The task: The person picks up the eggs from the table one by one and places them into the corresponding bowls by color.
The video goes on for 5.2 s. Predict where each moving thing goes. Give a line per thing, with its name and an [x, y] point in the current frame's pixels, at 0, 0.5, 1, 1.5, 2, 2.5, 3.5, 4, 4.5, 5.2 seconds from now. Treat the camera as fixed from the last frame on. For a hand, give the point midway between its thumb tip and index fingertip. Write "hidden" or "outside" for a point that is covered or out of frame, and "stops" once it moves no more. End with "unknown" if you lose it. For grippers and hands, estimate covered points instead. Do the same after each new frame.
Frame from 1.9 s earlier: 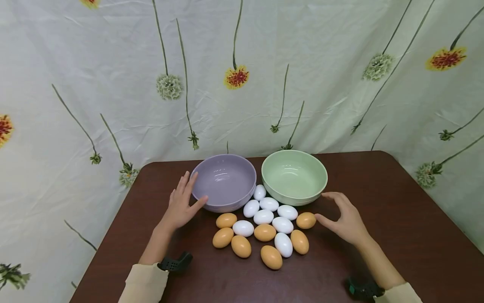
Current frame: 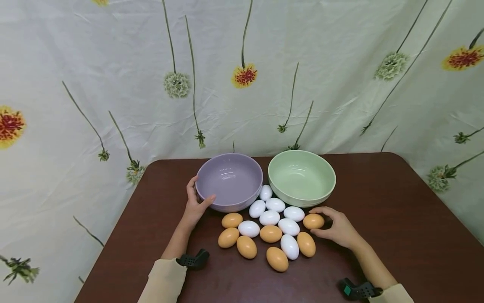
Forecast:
brown egg: [314, 221] [315, 217] [312, 212] [305, 205] [297, 197] [291, 189] [269, 174] [256, 164] [247, 159] [239, 169]
right hand: [299, 222] [300, 217] [298, 213] [291, 206] [284, 198] [278, 190] [256, 174] [244, 166] [236, 160] [226, 168]

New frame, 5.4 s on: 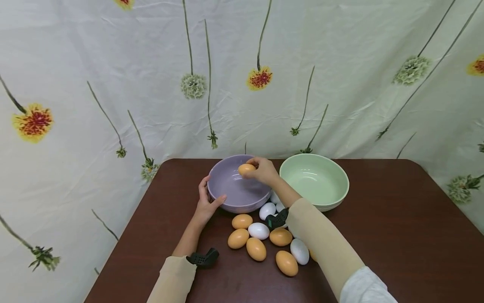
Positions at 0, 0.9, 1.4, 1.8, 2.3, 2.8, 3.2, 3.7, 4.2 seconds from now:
brown egg: [247, 170] [245, 183] [244, 185] stops
right hand: [235, 170] [234, 184] [234, 186] [232, 183] [230, 179] [231, 175] [239, 178] [255, 184] [273, 195]

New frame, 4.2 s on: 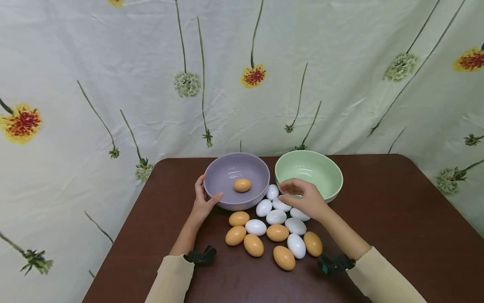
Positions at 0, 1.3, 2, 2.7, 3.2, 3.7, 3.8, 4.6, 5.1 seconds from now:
brown egg: [313, 244] [313, 244] [313, 244] [315, 244] [316, 243] [317, 240] [317, 240] [309, 222] [298, 215]
right hand: [269, 192] [305, 230] [300, 239] [301, 241] [302, 240] [303, 237] [303, 236] [295, 220] [286, 214]

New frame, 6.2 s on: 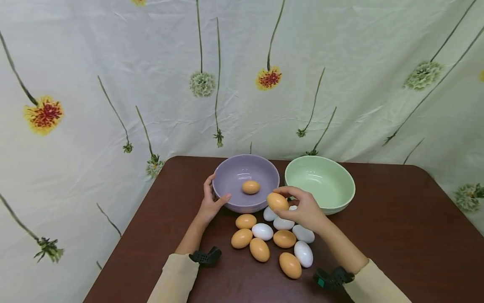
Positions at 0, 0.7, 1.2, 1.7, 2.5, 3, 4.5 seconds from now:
brown egg: [278, 202] [256, 186] [247, 194] stops
right hand: [264, 200] [244, 184] [234, 193] [235, 192] [235, 187] [238, 178] [265, 206]

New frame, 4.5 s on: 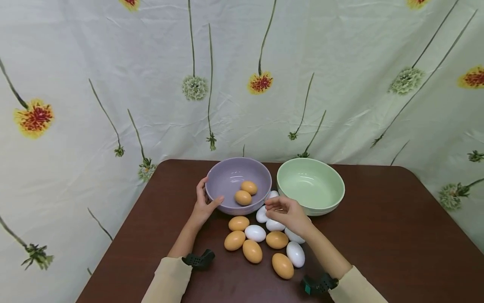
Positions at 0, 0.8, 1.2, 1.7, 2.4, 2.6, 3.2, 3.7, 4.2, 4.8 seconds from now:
brown egg: [283, 266] [283, 266] [283, 266] [282, 265] [279, 269] [279, 270] [277, 270] [273, 260] [270, 246] [263, 231]
right hand: [257, 208] [268, 229] [270, 246] [271, 261] [268, 267] [266, 267] [265, 267] [261, 259] [258, 245] [253, 230]

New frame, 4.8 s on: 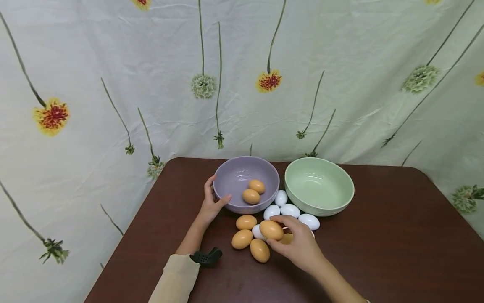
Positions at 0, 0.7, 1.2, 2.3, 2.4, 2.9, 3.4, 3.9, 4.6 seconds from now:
brown egg: [271, 230] [261, 208] [253, 195] [244, 199] stops
right hand: [260, 229] [248, 207] [242, 193] [234, 200] [234, 201] [233, 195] [244, 192] [256, 200] [270, 219]

